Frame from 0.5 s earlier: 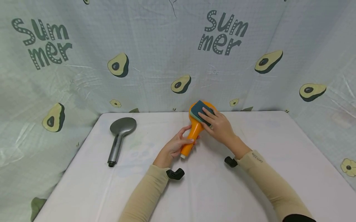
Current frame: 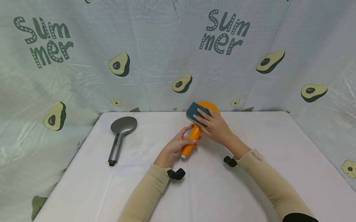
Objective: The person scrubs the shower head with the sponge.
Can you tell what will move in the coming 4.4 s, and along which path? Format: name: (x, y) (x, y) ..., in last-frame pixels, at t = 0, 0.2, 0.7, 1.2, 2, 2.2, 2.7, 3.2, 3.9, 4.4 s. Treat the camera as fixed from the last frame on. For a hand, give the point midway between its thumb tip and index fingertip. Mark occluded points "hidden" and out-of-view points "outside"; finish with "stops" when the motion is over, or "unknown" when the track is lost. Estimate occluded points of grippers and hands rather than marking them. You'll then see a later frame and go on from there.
blue-green sponge: (199, 115) (196, 116) (206, 107) (205, 107) (202, 108) (213, 102) (198, 108) (218, 100) (201, 104) (209, 101)
right hand: (194, 121) (193, 123) (200, 111) (200, 113) (197, 112) (207, 104) (193, 112) (213, 102) (195, 108) (203, 105)

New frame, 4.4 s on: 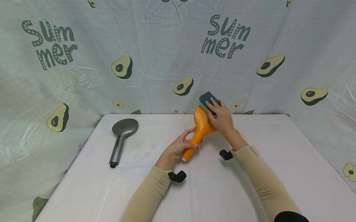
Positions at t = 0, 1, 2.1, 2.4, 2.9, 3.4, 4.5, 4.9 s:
orange shower head: (202, 128) (196, 125) (194, 126) (194, 125) (190, 127) (190, 124) (191, 124) (195, 125)
blue-green sponge: (210, 104) (206, 109) (205, 117) (214, 109) (202, 121) (210, 111) (204, 117) (221, 103)
left hand: (195, 137) (190, 132) (188, 132) (188, 131) (186, 130) (185, 128) (186, 129) (188, 130)
right hand: (204, 107) (202, 114) (203, 124) (212, 116) (200, 130) (207, 120) (203, 126) (219, 109)

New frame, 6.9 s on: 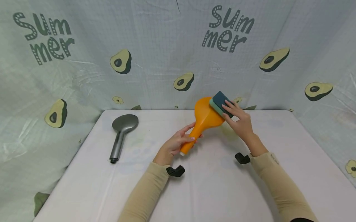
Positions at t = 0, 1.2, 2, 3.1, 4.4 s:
blue-green sponge: (222, 105) (221, 98) (217, 99) (222, 97) (195, 107)
right hand: (221, 111) (216, 104) (212, 104) (217, 100) (192, 116)

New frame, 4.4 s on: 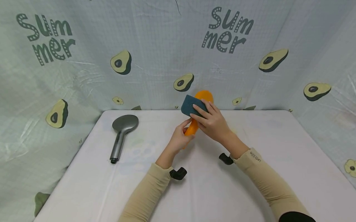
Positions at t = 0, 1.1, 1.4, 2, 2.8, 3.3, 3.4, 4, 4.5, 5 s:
blue-green sponge: (195, 107) (202, 98) (196, 105) (205, 101) (214, 101) (207, 102) (211, 100) (211, 104) (224, 102) (224, 103)
right hand: (192, 116) (197, 108) (193, 114) (202, 109) (211, 107) (203, 109) (207, 105) (207, 110) (221, 104) (222, 105)

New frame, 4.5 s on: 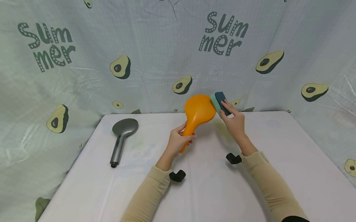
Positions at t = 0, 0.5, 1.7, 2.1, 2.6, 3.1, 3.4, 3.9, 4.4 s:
blue-green sponge: (221, 104) (222, 104) (207, 104) (204, 106) (207, 105) (198, 111) (204, 107) (192, 111) (210, 101)
right hand: (219, 106) (220, 107) (205, 108) (200, 110) (202, 110) (195, 117) (200, 111) (189, 117) (205, 103)

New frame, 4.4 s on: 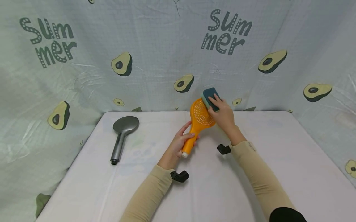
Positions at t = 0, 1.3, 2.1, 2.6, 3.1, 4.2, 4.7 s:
orange shower head: (197, 125) (194, 123) (192, 121) (193, 123) (193, 125) (189, 120) (189, 119)
blue-green sponge: (212, 100) (208, 103) (200, 108) (211, 101) (192, 110) (202, 111) (215, 105)
left hand: (191, 126) (188, 124) (186, 123) (188, 124) (190, 125) (184, 121) (183, 120)
right hand: (207, 102) (203, 106) (197, 115) (205, 105) (189, 118) (198, 117) (210, 111)

